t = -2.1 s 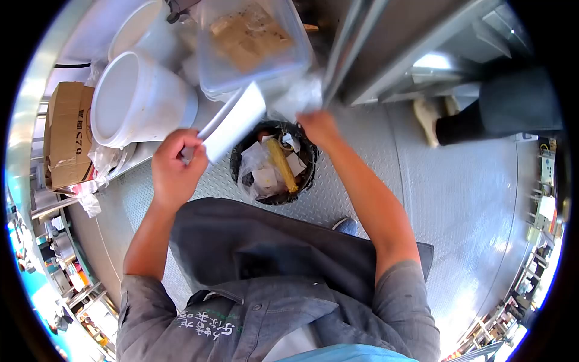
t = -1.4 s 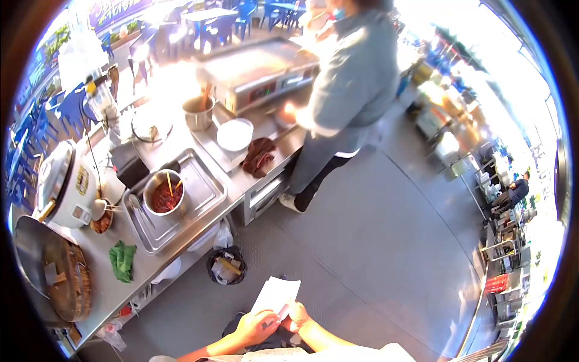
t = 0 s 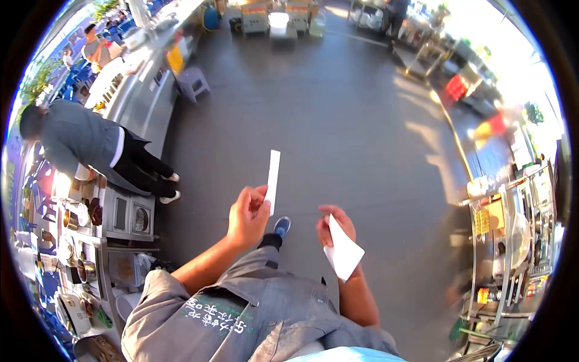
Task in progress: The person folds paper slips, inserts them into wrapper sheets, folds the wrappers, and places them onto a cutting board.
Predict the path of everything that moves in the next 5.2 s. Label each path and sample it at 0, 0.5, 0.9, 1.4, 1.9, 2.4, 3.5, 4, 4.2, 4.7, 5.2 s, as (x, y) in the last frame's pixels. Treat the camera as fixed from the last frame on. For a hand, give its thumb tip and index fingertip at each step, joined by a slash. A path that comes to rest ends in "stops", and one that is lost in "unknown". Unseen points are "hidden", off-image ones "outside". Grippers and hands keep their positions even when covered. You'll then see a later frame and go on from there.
brown sheet with white backing: (272, 181) (394, 90) (425, 89) (449, 80) (473, 84) (490, 93) (502, 103) (511, 108) (512, 111) (518, 115) (523, 124)
white paper sheet: (343, 250) (405, 143) (439, 119) (460, 99) (481, 96) (497, 103) (502, 105) (511, 110) (513, 114) (519, 115) (524, 127)
left hand: (270, 191)/(265, 189) (392, 113)/(392, 104) (420, 80)/(420, 80) (441, 71)/(442, 72) (468, 78)/(468, 78) (485, 88)/(485, 88) (500, 102)/(500, 102) (510, 108)/(509, 108) (512, 110)/(511, 110) (518, 114)/(517, 115) (523, 124)/(523, 126)
right hand: (324, 201)/(318, 192) (403, 115)/(397, 120) (431, 98)/(429, 102) (452, 84)/(451, 86) (478, 89)/(476, 88) (493, 96)/(492, 96) (502, 103)/(501, 103) (511, 108)/(510, 110) (513, 112)/(512, 112) (519, 114)/(518, 115) (524, 125)/(523, 125)

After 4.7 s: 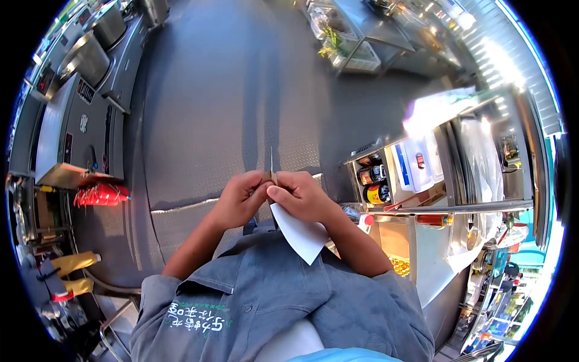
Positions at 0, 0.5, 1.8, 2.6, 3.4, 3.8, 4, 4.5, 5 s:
brown sheet with white backing: (272, 177) (281, 51) outside outside outside stops
white paper sheet: (301, 234) (306, 63) outside outside outside outside outside outside outside
left hand: (268, 185)/(268, 192) (276, 39)/(282, 46) outside outside outside outside outside outside outside
right hand: (272, 188)/(277, 194) (283, 38)/(282, 46) outside outside outside outside outside outside outside

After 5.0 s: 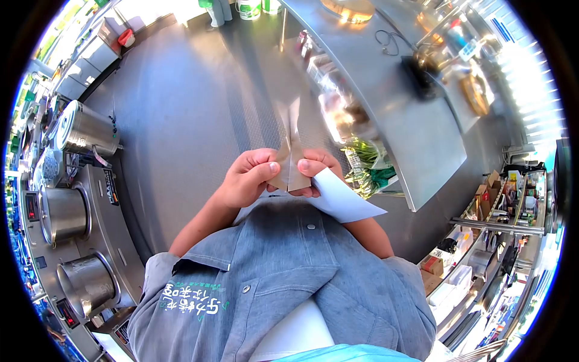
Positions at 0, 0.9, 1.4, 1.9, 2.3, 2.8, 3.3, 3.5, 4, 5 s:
brown sheet with white backing: (290, 156) (292, 164) (294, 168) (295, 170) (286, 165) (219, 158) (227, 76) (242, 39) outside outside
white paper sheet: (344, 199) (350, 203) (355, 205) (357, 208) (350, 203) (276, 175) (258, 82) (270, 42) outside outside
left hand: (276, 165)/(270, 179) (270, 170)/(256, 184) (267, 173)/(252, 187) (266, 161)/(268, 182) (276, 141)/(277, 157) (212, 136)/(214, 146) (219, 67)/(219, 74) (240, 31)/(237, 39) outside outside
right hand: (303, 160)/(292, 176) (315, 169)/(307, 185) (323, 171)/(315, 189) (319, 174)/(323, 191) (306, 174)/(324, 187) (230, 148)/(247, 163) (228, 68)/(232, 77) (245, 30)/(246, 38) outside outside

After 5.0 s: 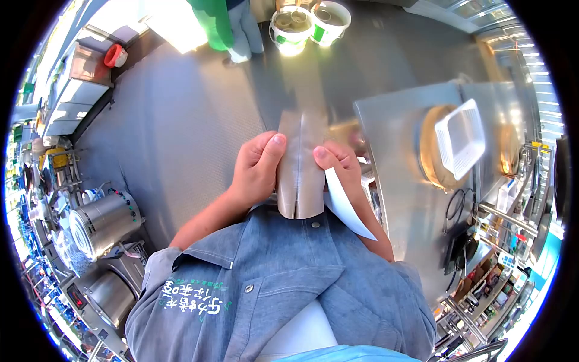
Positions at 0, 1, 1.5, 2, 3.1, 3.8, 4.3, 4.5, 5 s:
brown sheet with white backing: (300, 165) outside outside (481, 22) (502, 38) stops
white paper sheet: (346, 205) (413, 8) (442, 8) (487, 35) (497, 32) stops
left hand: (277, 136)/(287, 157) outside outside (480, 14)/(475, 15) (506, 41)/(500, 35) stops
right hand: (317, 148)/(315, 168) outside outside/(442, 4) (489, 31)/(488, 33) (505, 46)/(501, 40) stops

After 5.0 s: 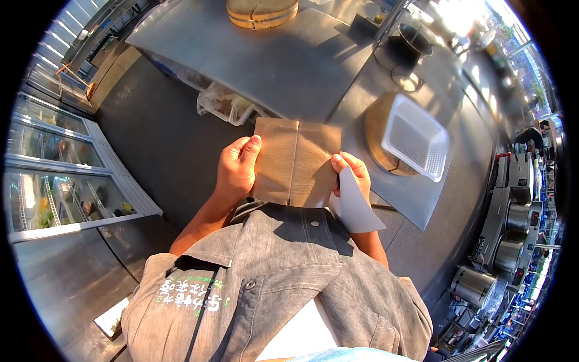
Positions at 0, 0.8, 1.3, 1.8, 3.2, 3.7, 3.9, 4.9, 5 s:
white paper sheet: (355, 204) (358, 205) (359, 205) hidden (360, 216) (371, 204) stops
left hand: (256, 137)/(260, 156) (254, 136)/(260, 150) (253, 135)/(259, 149) (250, 133)/(254, 150) (258, 125)/(266, 138) (252, 127)/(258, 142) (250, 126)/(257, 142) (244, 126)/(252, 141) (243, 126)/(252, 140)

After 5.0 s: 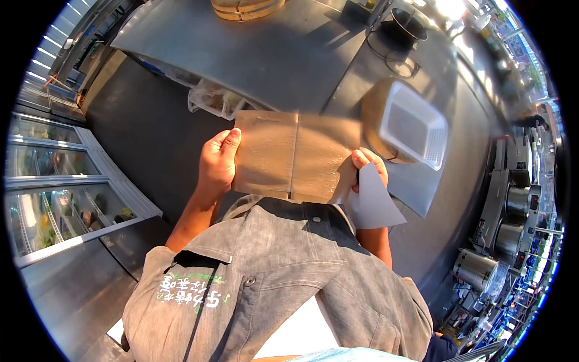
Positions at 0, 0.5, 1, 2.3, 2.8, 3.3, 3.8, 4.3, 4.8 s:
brown sheet with white backing: (295, 156) (295, 159) (289, 154) (233, 119) (203, 133) (193, 153) (160, 149) (154, 80) (161, 35)
white paper sheet: (375, 200) (375, 202) (372, 200) (315, 178) (266, 177) (256, 193) (224, 184) (194, 54) (188, 30)
left hand: (235, 130)/(245, 143) (232, 132)/(242, 146) (225, 128)/(234, 142) (186, 139)/(200, 142) (173, 156)/(190, 150) (161, 161)/(169, 160) (135, 162)/(137, 167) (131, 101)/(143, 103) (145, 74)/(154, 73)
right hand: (356, 151)/(353, 166) (358, 152)/(354, 168) (355, 149)/(351, 164) (287, 134)/(280, 132) (251, 124)/(253, 128) (222, 147)/(225, 149) (194, 135)/(193, 135) (174, 53)/(172, 58) (174, 28)/(172, 31)

